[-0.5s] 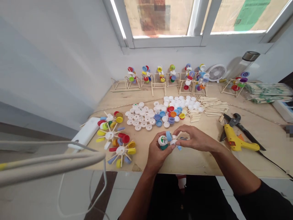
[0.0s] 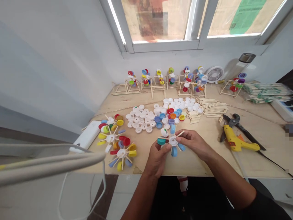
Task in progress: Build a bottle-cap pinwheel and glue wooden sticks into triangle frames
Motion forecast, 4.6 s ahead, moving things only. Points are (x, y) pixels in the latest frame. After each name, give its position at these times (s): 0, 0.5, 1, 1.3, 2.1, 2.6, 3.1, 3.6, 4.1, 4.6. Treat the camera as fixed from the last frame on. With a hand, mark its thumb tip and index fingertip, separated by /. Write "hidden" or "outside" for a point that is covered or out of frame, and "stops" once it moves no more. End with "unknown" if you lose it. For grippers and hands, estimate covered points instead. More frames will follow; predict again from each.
bottle-cap pinwheel with blue and teal caps: (173, 141) (169, 140) (158, 142) (157, 143) (158, 140) (162, 136) (161, 133) stops
orange bottle cap: (173, 116) (173, 116) (173, 116) (173, 116) (173, 116) (173, 116) (173, 116) (173, 116) (177, 120) (177, 121)
dark blue bottle cap: hidden hidden (176, 121) (177, 122) (178, 128) (181, 129) (177, 130) stops
dark blue bottle cap: hidden hidden (171, 122) (171, 122) hidden hidden (188, 132) hidden hidden hidden
light blue bottle cap: (181, 147) (178, 146) (168, 146) (167, 147) (168, 144) (171, 138) (171, 136) stops
left hand: (171, 145)/(171, 138) (170, 143)/(170, 139) (158, 144)/(157, 140) (156, 146)/(155, 141) (158, 142)/(157, 139) (162, 137)/(160, 134) (161, 135)/(159, 134) stops
right hand: (175, 138)/(173, 137) (171, 139)/(169, 138) (180, 128)/(177, 127) (174, 127)/(172, 123) (179, 130)/(181, 131) (179, 131)/(181, 129) (186, 134)/(186, 130) (181, 127)/(181, 124) (180, 122)/(179, 124) (179, 123)/(178, 124)

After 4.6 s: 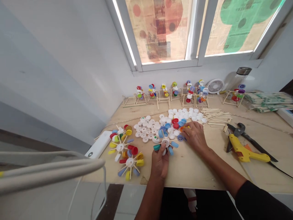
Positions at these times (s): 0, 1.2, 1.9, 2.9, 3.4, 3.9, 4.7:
bottle-cap pinwheel with blue and teal caps: (165, 142) (168, 142) (172, 146) stops
yellow hot glue gun: (240, 149) (240, 149) (238, 146) (208, 155) (203, 155) (201, 154) (200, 153)
orange bottle cap: (181, 130) (182, 137) stops
dark blue bottle cap: (180, 137) (188, 139) stops
light blue bottle cap: (174, 144) (177, 143) (181, 147) (181, 145) stops
left hand: (165, 143)/(164, 142) (168, 143)/(166, 141) (173, 148)/(169, 145) (176, 148)/(171, 142) stops
right hand: (183, 132)/(182, 133) (188, 142)/(187, 136) (250, 157)/(243, 145) (203, 162)/(200, 158) (198, 159)/(198, 161) (197, 158)/(197, 162) (196, 158)/(197, 160)

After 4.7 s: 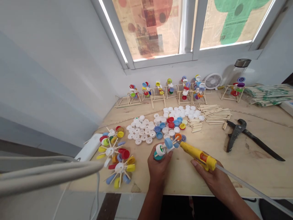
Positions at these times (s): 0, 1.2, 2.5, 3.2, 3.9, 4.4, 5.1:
bottle-cap pinwheel with blue and teal caps: (168, 149) (169, 147) (166, 147) (160, 146) (160, 147) (164, 147) (167, 148)
yellow hot glue gun: (198, 155) (199, 154) (220, 164) (240, 144) (243, 148) stops
light blue bottle cap: (176, 145) (176, 144) (175, 146) (169, 145) (170, 145) (173, 146) (176, 148)
left hand: (172, 152)/(165, 144) (171, 152)/(165, 144) (168, 149)/(163, 146) (160, 148)/(157, 144) (162, 149)/(159, 145) (165, 149)/(162, 144) (169, 150)/(166, 146)
right hand: (193, 161)/(194, 163) (194, 160)/(195, 162) (225, 169)/(215, 156) (251, 153)/(244, 141) (179, 139)/(180, 133) (181, 137)/(179, 132) (178, 145)/(173, 141)

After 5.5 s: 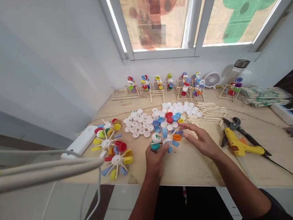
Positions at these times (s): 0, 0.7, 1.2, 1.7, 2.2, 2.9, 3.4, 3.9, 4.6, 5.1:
bottle-cap pinwheel with blue and teal caps: (167, 142) (171, 148) (163, 144) (171, 142) (170, 142) (172, 143) stops
yellow hot glue gun: (236, 142) (236, 142) (236, 142) (236, 142) (233, 141) (242, 145) (206, 154) (201, 154) (202, 154) (203, 152)
orange bottle cap: (177, 137) (176, 141) (175, 143) (182, 140) stops
dark blue bottle cap: (180, 133) (181, 133) (181, 133) (187, 146) stops
light blue bottle cap: (175, 144) (179, 155) (172, 150) (179, 147) (179, 147) (179, 146) (178, 145) hidden hidden hidden
left hand: (168, 144)/(165, 141) (172, 152)/(170, 144) (163, 146)/(160, 142) (171, 144)/(167, 140) (171, 144)/(167, 139) (175, 145)/(170, 141) stops
right hand: (183, 136)/(178, 125) (174, 146)/(172, 132) (181, 136)/(180, 130) (191, 149)/(187, 142) (247, 153)/(239, 141) (237, 152)/(235, 144) (203, 159)/(203, 158) (199, 159)/(200, 158) (200, 158)/(200, 158) (201, 157)/(203, 157)

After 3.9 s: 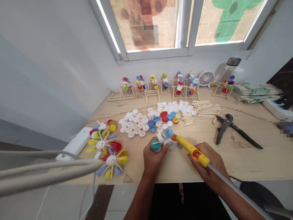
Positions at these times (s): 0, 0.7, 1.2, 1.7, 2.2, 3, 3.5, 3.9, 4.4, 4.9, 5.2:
yellow hot glue gun: (192, 150) (193, 150) (194, 148) (212, 148) (230, 136) stops
orange bottle cap: (174, 138) (174, 138) (174, 138) (174, 137) (171, 136) (170, 135) (173, 138) (177, 141) (178, 142) stops
dark blue bottle cap: (179, 144) (179, 144) (179, 144) (179, 144) (179, 144) (179, 144) (184, 139) (183, 132) (178, 134) (178, 137) (178, 137)
light blue bottle cap: hidden hidden hidden (171, 143) (169, 142) (168, 142) (171, 143) (173, 146) (174, 147) stops
left hand: (169, 145)/(164, 140) (169, 146)/(164, 142) (169, 145)/(164, 141) (166, 144)/(162, 140) (163, 142)/(159, 138) (162, 141)/(159, 137) (166, 143)/(162, 138) (169, 146)/(166, 143) (171, 148)/(168, 142) stops
right hand: (191, 155)/(192, 155) (192, 154)/(193, 155) (193, 153)/(195, 154) (211, 153)/(209, 148) (237, 143)/(231, 135) (198, 151)/(194, 142) (185, 143)/(184, 137) (185, 136)/(182, 129) (180, 138)/(175, 132) (179, 142)/(174, 136) (179, 142)/(174, 137)

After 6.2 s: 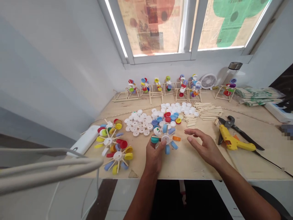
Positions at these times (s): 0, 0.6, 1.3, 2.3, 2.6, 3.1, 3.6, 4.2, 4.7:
bottle-cap pinwheel with blue and teal caps: (166, 139) (166, 139) (165, 142) (165, 142) (165, 143) (164, 141) (165, 141) (165, 142) (166, 145)
thin wooden stick: hidden hidden hidden hidden (198, 115) (193, 139) (178, 147) (178, 150) (175, 151)
left hand: (165, 141)/(162, 138) (165, 141)/(162, 137) (165, 143)/(161, 139) (165, 144)/(161, 141) (165, 144)/(161, 140) (164, 144)/(161, 140) (165, 144)/(162, 140) (167, 144)/(161, 139) (169, 147)/(161, 142)
right hand: (188, 138)/(184, 133) (186, 143)/(183, 135) (206, 124)/(202, 123) (206, 115)/(207, 118) (201, 116)/(203, 117) (206, 143)/(203, 139) (188, 153)/(183, 148) (184, 156)/(179, 153) (177, 154)/(174, 150)

